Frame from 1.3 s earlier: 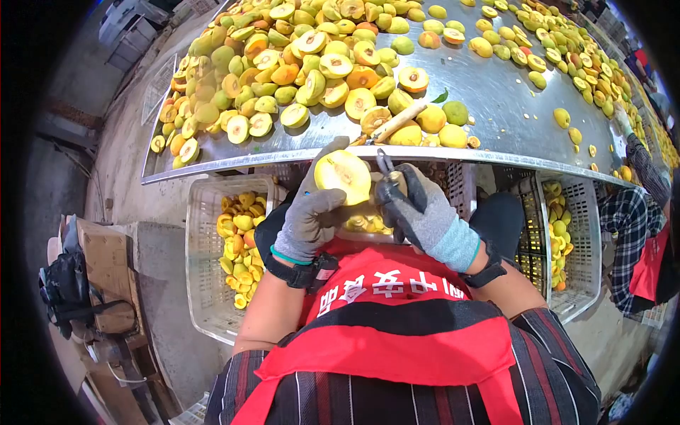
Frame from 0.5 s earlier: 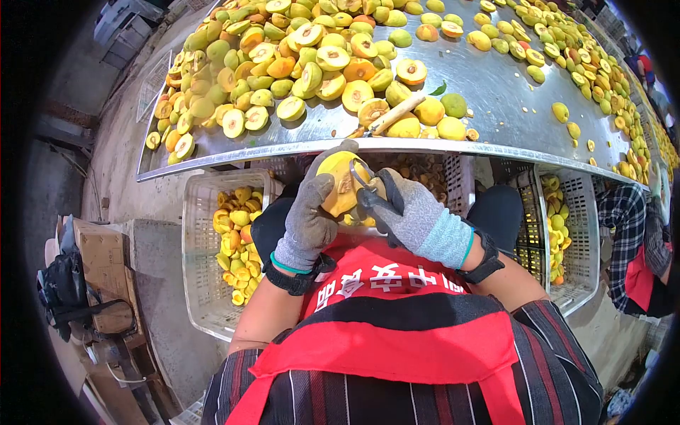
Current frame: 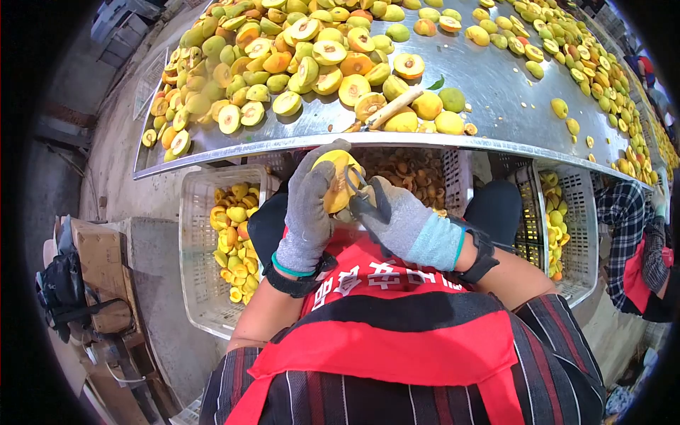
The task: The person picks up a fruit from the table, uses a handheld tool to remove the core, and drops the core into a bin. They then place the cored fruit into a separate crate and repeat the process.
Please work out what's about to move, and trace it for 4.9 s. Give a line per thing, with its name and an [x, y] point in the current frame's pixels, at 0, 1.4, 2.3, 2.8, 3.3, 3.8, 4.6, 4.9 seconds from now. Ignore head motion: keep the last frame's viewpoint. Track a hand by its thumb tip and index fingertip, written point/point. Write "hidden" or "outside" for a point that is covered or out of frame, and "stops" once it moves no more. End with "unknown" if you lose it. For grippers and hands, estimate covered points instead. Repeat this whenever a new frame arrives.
wooden-handled coring tool: [367, 197] [417, 191] [413, 185] [384, 173] [369, 185] [366, 201] [393, 221] [399, 211]
yellow peach half: [339, 180] [326, 165] hidden hidden hidden hidden hidden hidden
yellow peach half: [287, 103] [287, 103] [337, 116] [333, 167] [336, 174] [347, 180] [356, 170] [343, 153]
left hand: [322, 164]/[345, 145] [290, 151]/[333, 135] [330, 111]/[333, 89] [311, 149]/[353, 145] [320, 158]/[353, 147] [339, 159]/[359, 159] [343, 148]/[376, 154] [308, 130]/[366, 129]
right hand: [356, 210]/[363, 201] [417, 161]/[405, 178] [409, 154]/[392, 172] [371, 182]/[369, 184] [362, 200]/[365, 187] [358, 210]/[356, 203] [362, 192]/[362, 221] [379, 177]/[371, 204]

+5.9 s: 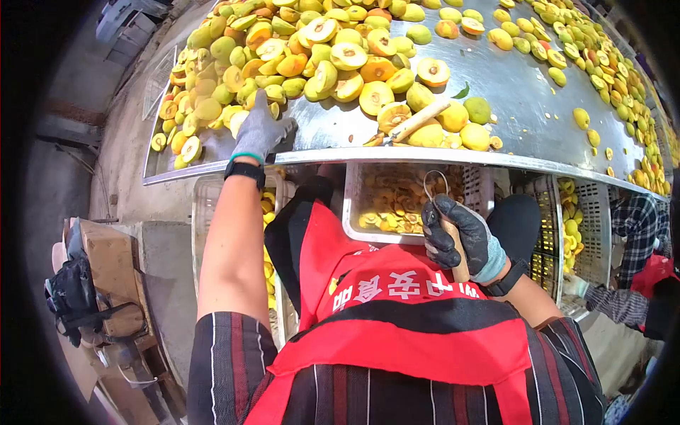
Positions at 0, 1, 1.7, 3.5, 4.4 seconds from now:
wooden-handled coring tool: [449, 226] [416, 213] [401, 225] [431, 257] [449, 234]
yellow peach half: [270, 112] [380, 208] [378, 215] [388, 194] hidden
yellow-green peach half: hidden [317, 137] [317, 137] [317, 137] [308, 126]
left hand: [290, 119]/[267, 105] [347, 185]/[383, 165] [358, 190]/[384, 177] [359, 160]/[400, 161] [306, 126]/[291, 109]
right hand: [445, 198]/[432, 221] [399, 247]/[411, 215] [389, 250]/[391, 231] [405, 242]/[397, 251] [436, 214]/[430, 228]

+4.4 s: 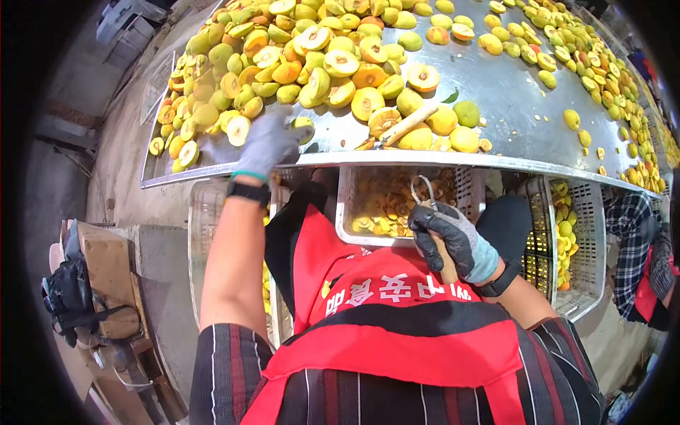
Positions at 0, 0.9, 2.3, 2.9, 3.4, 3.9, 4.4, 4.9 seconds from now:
wooden-handled coring tool: [437, 232] [405, 188] hidden [414, 177] [399, 200] [386, 216] [386, 228] [408, 251]
yellow-green peach half: [302, 131] [366, 178] [351, 171] [364, 179] [378, 191] [388, 206] [387, 195] [391, 194]
left hand: [300, 131]/[285, 115] [343, 168]/[359, 142] [301, 145]/[359, 142] [325, 153]/[370, 145] [344, 163]/[382, 155] [367, 180]/[386, 182] [370, 167]/[386, 174] [379, 169]/[391, 175]
right hand: [423, 213]/[418, 227] [390, 211]/[395, 190] [543, 40]/[520, 21] [403, 202]/[412, 188] [389, 235]/[397, 202] [380, 240]/[386, 226] [363, 233]/[368, 228] [378, 232]/[379, 243]

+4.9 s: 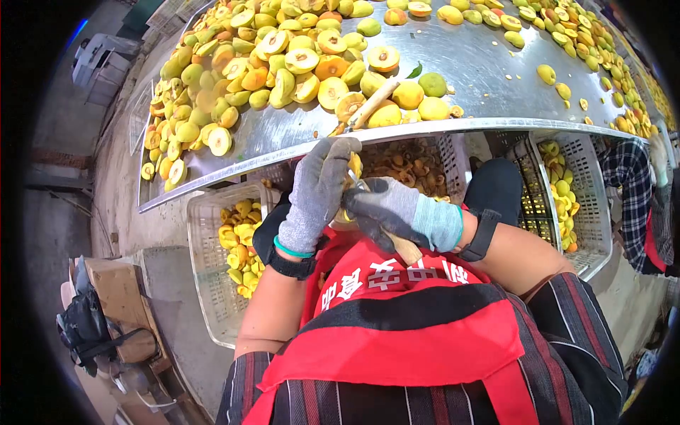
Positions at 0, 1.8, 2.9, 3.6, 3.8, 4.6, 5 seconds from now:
wooden-handled coring tool: [382, 222] [375, 232] [393, 210] [425, 192] [416, 189] [412, 204] [383, 179]
yellow-orange peach half: [351, 106] [351, 106] [351, 106] [336, 98] [320, 125] [353, 169] [353, 173]
peach pit with flesh: hidden [381, 163] [386, 178] [407, 165] [398, 155] [329, 128] [329, 128]
left hand: [340, 147]/[355, 151] [334, 151]/[354, 147] [219, 258]/[214, 254] [336, 104]/[326, 91] [315, 125]/[318, 112] [327, 173]/[344, 149] [329, 165]/[351, 150]
right hand: [348, 207]/[353, 219] [349, 210]/[351, 219] [374, 197]/[380, 203] [424, 153]/[411, 195] [417, 141]/[396, 187] [401, 177]/[397, 202] [374, 195]/[385, 187]

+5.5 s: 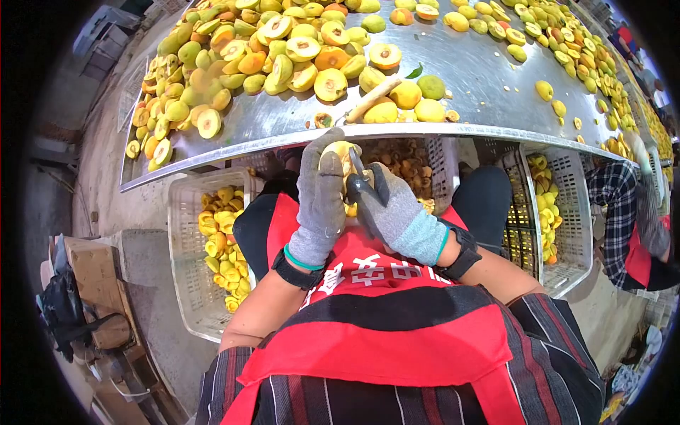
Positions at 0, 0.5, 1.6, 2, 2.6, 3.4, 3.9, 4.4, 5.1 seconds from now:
wooden-handled coring tool: [363, 177] [360, 203] [395, 218] [428, 200] [420, 199] [372, 166] [361, 194] [382, 225] [403, 205]
yellow-orange peach half: [340, 161] [350, 180] [349, 152] [249, 183] hidden hidden hidden hidden hidden
yellow-orange peach half: [330, 85] [330, 85] [330, 85] [330, 85] [336, 90] [339, 157] [349, 166] [351, 171] [363, 152]
left hand: [325, 153]/[340, 136] [345, 159]/[358, 168] [316, 127]/[356, 127] [250, 174]/[244, 162] [329, 102]/[328, 81] [322, 141]/[344, 123] [336, 144]/[351, 137] [342, 144]/[361, 144] [340, 133]/[359, 123]
right hand: [353, 193]/[360, 184] [350, 211]/[355, 214] [378, 182]/[375, 210] [417, 169]/[412, 193] [409, 172]/[405, 195] [364, 185]/[372, 180] [341, 209]/[352, 200] [351, 206]/[354, 225] [385, 165]/[381, 193]

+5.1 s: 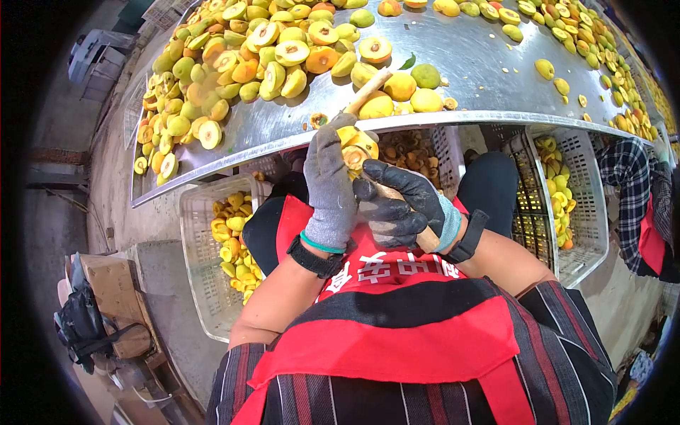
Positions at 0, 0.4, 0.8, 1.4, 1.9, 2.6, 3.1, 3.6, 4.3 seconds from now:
wooden-handled coring tool: [395, 202] [423, 185] [410, 192] [414, 175] [384, 157] [363, 190] [360, 199] [360, 201] [363, 191]
yellow-orange peach half: [356, 150] [295, 165] hidden hidden hidden hidden hidden hidden hidden
yellow peach half: [291, 53] [291, 53] [291, 53] [318, 92] [346, 167] [337, 181] [334, 179] [346, 185] [350, 175]
left hand: [328, 134]/[349, 121] [256, 156]/[290, 143] [238, 136]/[236, 125] [315, 115]/[313, 85] [303, 156]/[342, 133] [324, 175]/[338, 140] [332, 161]/[347, 144] [342, 159]/[357, 147] [345, 142]/[356, 134]
right hand: [375, 162]/[371, 192] [419, 148]/[410, 174] [409, 152]/[398, 188] [411, 134]/[394, 160] [360, 172]/[370, 156] [360, 212]/[358, 196] [351, 221]/[351, 209] [356, 224]/[354, 212] [355, 205]/[363, 191]

